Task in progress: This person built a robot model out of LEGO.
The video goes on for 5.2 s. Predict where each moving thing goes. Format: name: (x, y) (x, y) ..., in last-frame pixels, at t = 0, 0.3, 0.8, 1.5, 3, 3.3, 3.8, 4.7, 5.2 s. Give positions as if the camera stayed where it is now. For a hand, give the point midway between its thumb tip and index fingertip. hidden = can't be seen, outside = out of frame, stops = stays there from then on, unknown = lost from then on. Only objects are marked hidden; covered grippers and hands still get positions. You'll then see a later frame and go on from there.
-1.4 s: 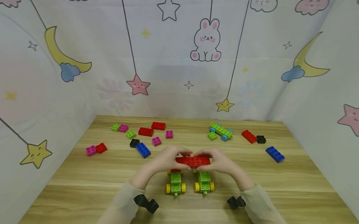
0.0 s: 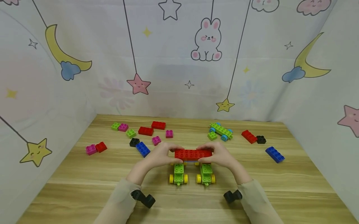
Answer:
black square LEGO brick: (135, 142) (135, 142) (135, 142) (135, 142) (135, 142) (135, 142) (135, 142) (139, 139) (161, 142)
left hand: (181, 154) (181, 155) (181, 155) (166, 152) (132, 140) (133, 140) (134, 140) (139, 138) (161, 141)

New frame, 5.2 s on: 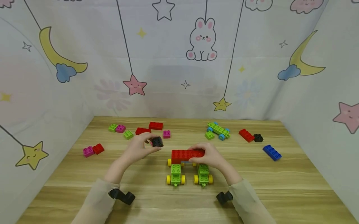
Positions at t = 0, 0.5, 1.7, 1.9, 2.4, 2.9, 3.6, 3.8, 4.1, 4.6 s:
black square LEGO brick: (157, 142) (168, 146) (170, 151) stops
left hand: (158, 142) (168, 146) (171, 151) stops

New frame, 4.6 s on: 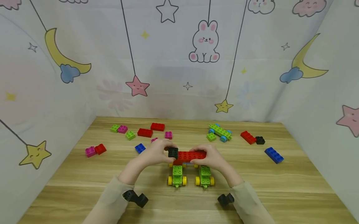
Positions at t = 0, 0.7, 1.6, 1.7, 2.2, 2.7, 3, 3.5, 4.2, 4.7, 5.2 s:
black square LEGO brick: (260, 140) (260, 140) (260, 140) (260, 140) (260, 140) (260, 140) (260, 140) (260, 140) (260, 139) (261, 139) (262, 130)
left hand: (173, 154) (175, 153) (188, 149) (191, 149) (197, 155) stops
right hand: (186, 155) (186, 155) (203, 144) (209, 143) (241, 137) (255, 135) (257, 136) (255, 136) (254, 138) (255, 138) (255, 131)

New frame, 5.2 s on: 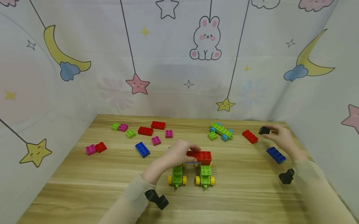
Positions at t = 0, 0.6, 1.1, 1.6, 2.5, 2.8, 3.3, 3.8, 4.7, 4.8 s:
black square LEGO brick: (264, 131) (237, 132) (216, 144) (214, 151) (211, 153) stops
right hand: (257, 130) (232, 131) (212, 143) (208, 150) (206, 152) (206, 152) (206, 152) (206, 152) (203, 152) (203, 152)

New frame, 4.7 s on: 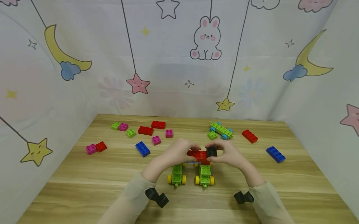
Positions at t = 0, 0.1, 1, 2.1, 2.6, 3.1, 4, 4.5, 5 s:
lime green square LEGO brick: (131, 133) (131, 133) (131, 133) (131, 133) (131, 133) (131, 133) (130, 133) (132, 130) (145, 128)
left hand: (195, 154) (195, 154) (181, 142) (128, 131) (129, 131) (129, 132) (128, 132) (130, 130) (144, 128)

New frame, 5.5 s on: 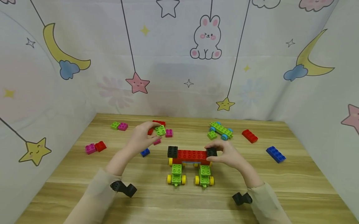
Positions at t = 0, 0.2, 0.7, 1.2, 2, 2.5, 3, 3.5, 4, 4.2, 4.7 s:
lime green square LEGO brick: (160, 131) (168, 133) (181, 144) (185, 150) stops
left hand: (159, 131) (166, 135) (179, 144) (183, 150) (185, 151) stops

